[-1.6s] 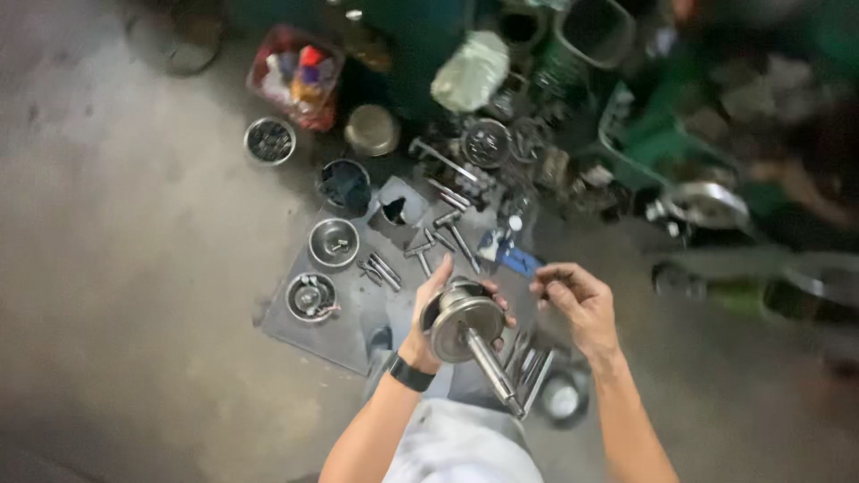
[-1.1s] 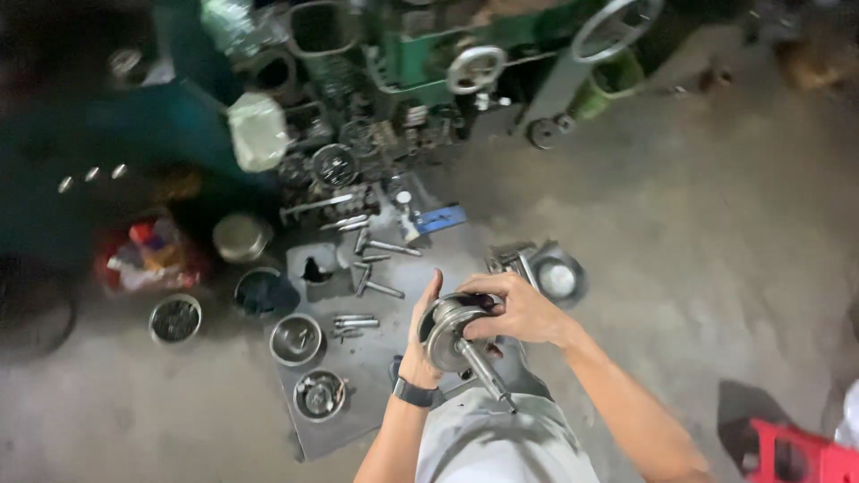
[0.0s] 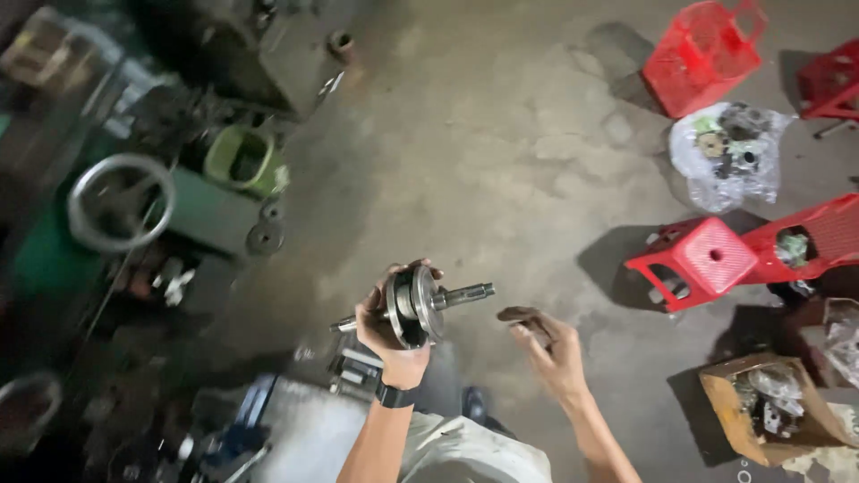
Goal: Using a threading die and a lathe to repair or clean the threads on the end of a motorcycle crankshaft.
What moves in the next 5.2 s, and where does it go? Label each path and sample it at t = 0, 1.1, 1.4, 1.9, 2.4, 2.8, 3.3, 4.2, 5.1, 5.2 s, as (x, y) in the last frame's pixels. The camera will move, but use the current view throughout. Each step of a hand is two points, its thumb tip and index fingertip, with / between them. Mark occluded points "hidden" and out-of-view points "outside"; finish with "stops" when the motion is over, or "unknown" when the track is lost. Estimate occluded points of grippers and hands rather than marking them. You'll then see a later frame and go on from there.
steel motorcycle crankshaft: (413, 307) outside outside outside outside outside outside outside outside outside
left hand: (372, 295)/(403, 267) outside outside outside outside outside outside outside outside outside
right hand: (517, 327)/(511, 318) outside outside outside outside outside outside outside outside outside

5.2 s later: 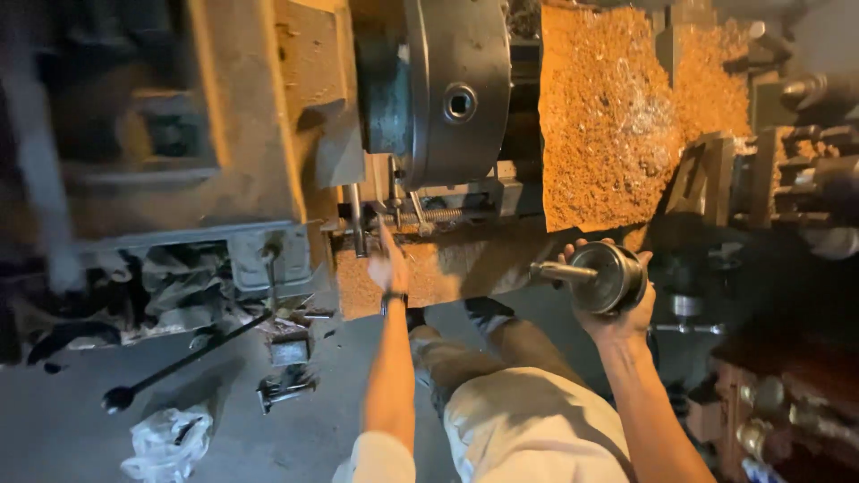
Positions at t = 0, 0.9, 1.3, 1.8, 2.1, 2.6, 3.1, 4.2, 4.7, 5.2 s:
steel motorcycle crankshaft: (600, 278) (698, 234) (642, 232) (647, 193) (658, 173) (675, 163) (636, 145) (612, 129) (562, 107) (541, 108)
T-handle chuck key: (374, 199) (677, 186) outside outside outside outside (480, 45) outside (410, 35) outside
left hand: (386, 234)/(381, 247) (554, 156)/(534, 130) outside (579, 32)/outside (698, 53)/outside (561, 180)/(571, 179) outside (692, 194)/(715, 139) outside (643, 190)/(654, 163)
right hand: (655, 253)/(608, 241) (727, 215)/(702, 190) (669, 226)/(647, 204) (672, 181)/(647, 165) (676, 152)/(658, 140) (698, 138)/(671, 126) (655, 124)/(632, 113) (633, 107)/(604, 97) (577, 78)/(552, 78) (552, 78)/(529, 72)

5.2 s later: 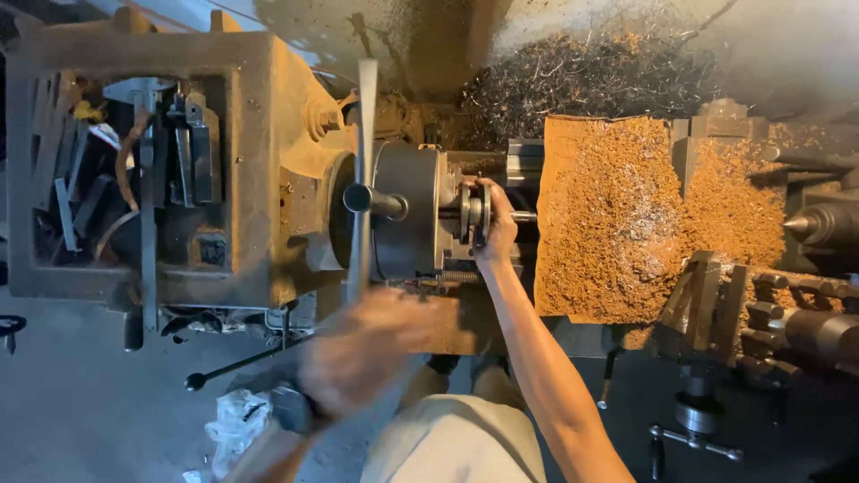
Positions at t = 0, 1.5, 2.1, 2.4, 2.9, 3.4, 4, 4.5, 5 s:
T-handle chuck key: (361, 199) (323, 175) (346, 246) (364, 177) (371, 166) (368, 161) (341, 199) stops
left hand: (414, 324)/(426, 306) (258, 92)/(260, 91) (330, 284)/(318, 244) (347, 170)/(329, 155) (344, 139)/(336, 117) (373, 187)/(361, 165) outside unknown
right hand: (497, 187)/(481, 180) (380, 195)/(379, 165) (380, 181)/(392, 179) (394, 174)/(464, 163) (411, 180)/(476, 183) (412, 182)/(458, 168) unknown

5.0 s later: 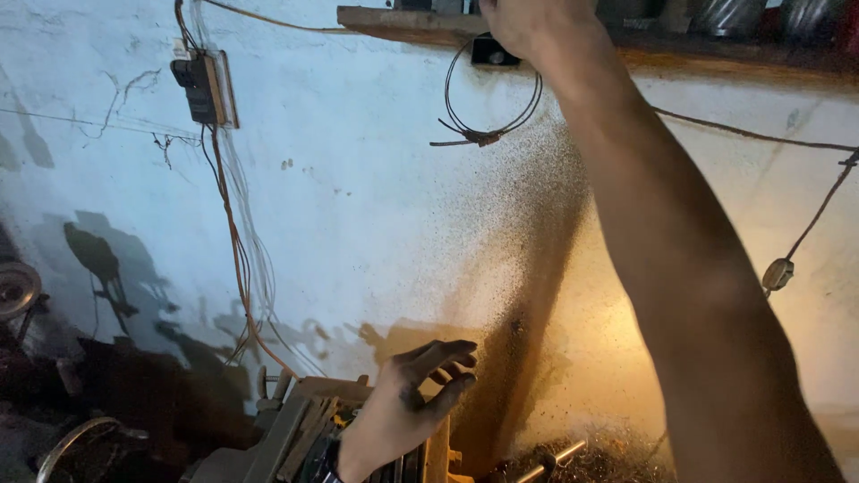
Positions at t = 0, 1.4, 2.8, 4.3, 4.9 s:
left hand: (465, 384)/(472, 350) (479, 393)/(488, 357) outside outside outside
right hand: (483, 4)/(501, 2) (616, 11)/(612, 23) outside outside outside

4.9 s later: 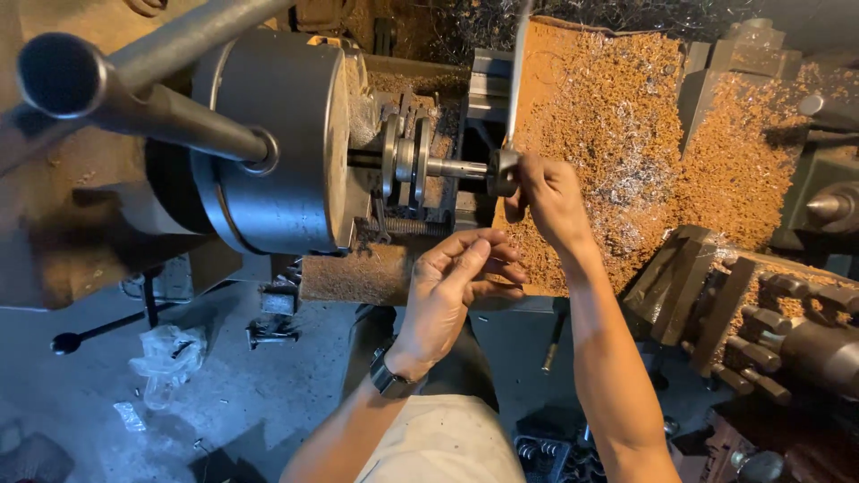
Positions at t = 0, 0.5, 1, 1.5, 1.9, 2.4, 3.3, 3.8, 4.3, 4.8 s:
T-handle chuck key: (87, 87) (87, 87) (149, 89) (121, 118) (103, 122) (112, 126) (123, 111) (118, 99) (134, 114) (135, 126)
left hand: (480, 244)/(505, 237) (424, 293)/(418, 254) (216, 77)/(97, 37) (134, 69)/(86, 132) (126, 74)/(65, 123) (134, 81)/(75, 120) (145, 72)/(99, 116) (139, 70)/(102, 103) (154, 70)/(113, 111) (157, 128)/(109, 139)
right hand: (521, 156)/(501, 177) (513, 167)/(511, 143) (599, 75)/(533, 77) (536, 167)/(482, 171) (530, 162)/(518, 134) (518, 190)/(516, 161) (579, 57)/(543, 53) (589, 67)/(541, 53) (559, 96)/(529, 98) (583, 4)/outside

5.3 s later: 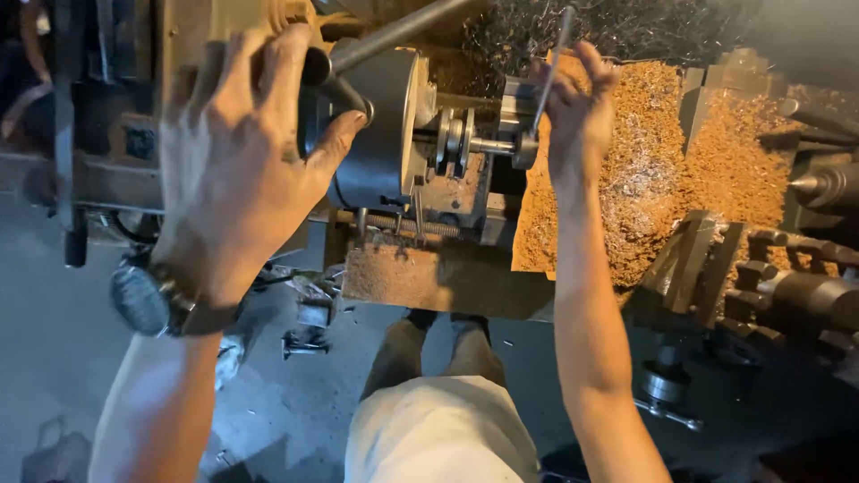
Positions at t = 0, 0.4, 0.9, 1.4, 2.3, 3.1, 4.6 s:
round threading die holder with handle: (529, 140) (529, 139) (529, 143) (529, 138) (530, 149) (532, 151) (539, 80)
left hand: (353, 123)/(297, 36) (477, 268)/(475, 244) (493, 196)/(490, 186) (487, 182)/(496, 178) (498, 184)/(502, 173) (507, 184)/(511, 178) (550, 177)/(614, 180)
right hand: (614, 77)/(573, 44) (602, 97)/(567, 79) (609, 79)/(559, 59) (637, 54)/(587, 40) (577, 119)/(545, 122) (535, 148)/(528, 136) (635, 342)/(682, 335)

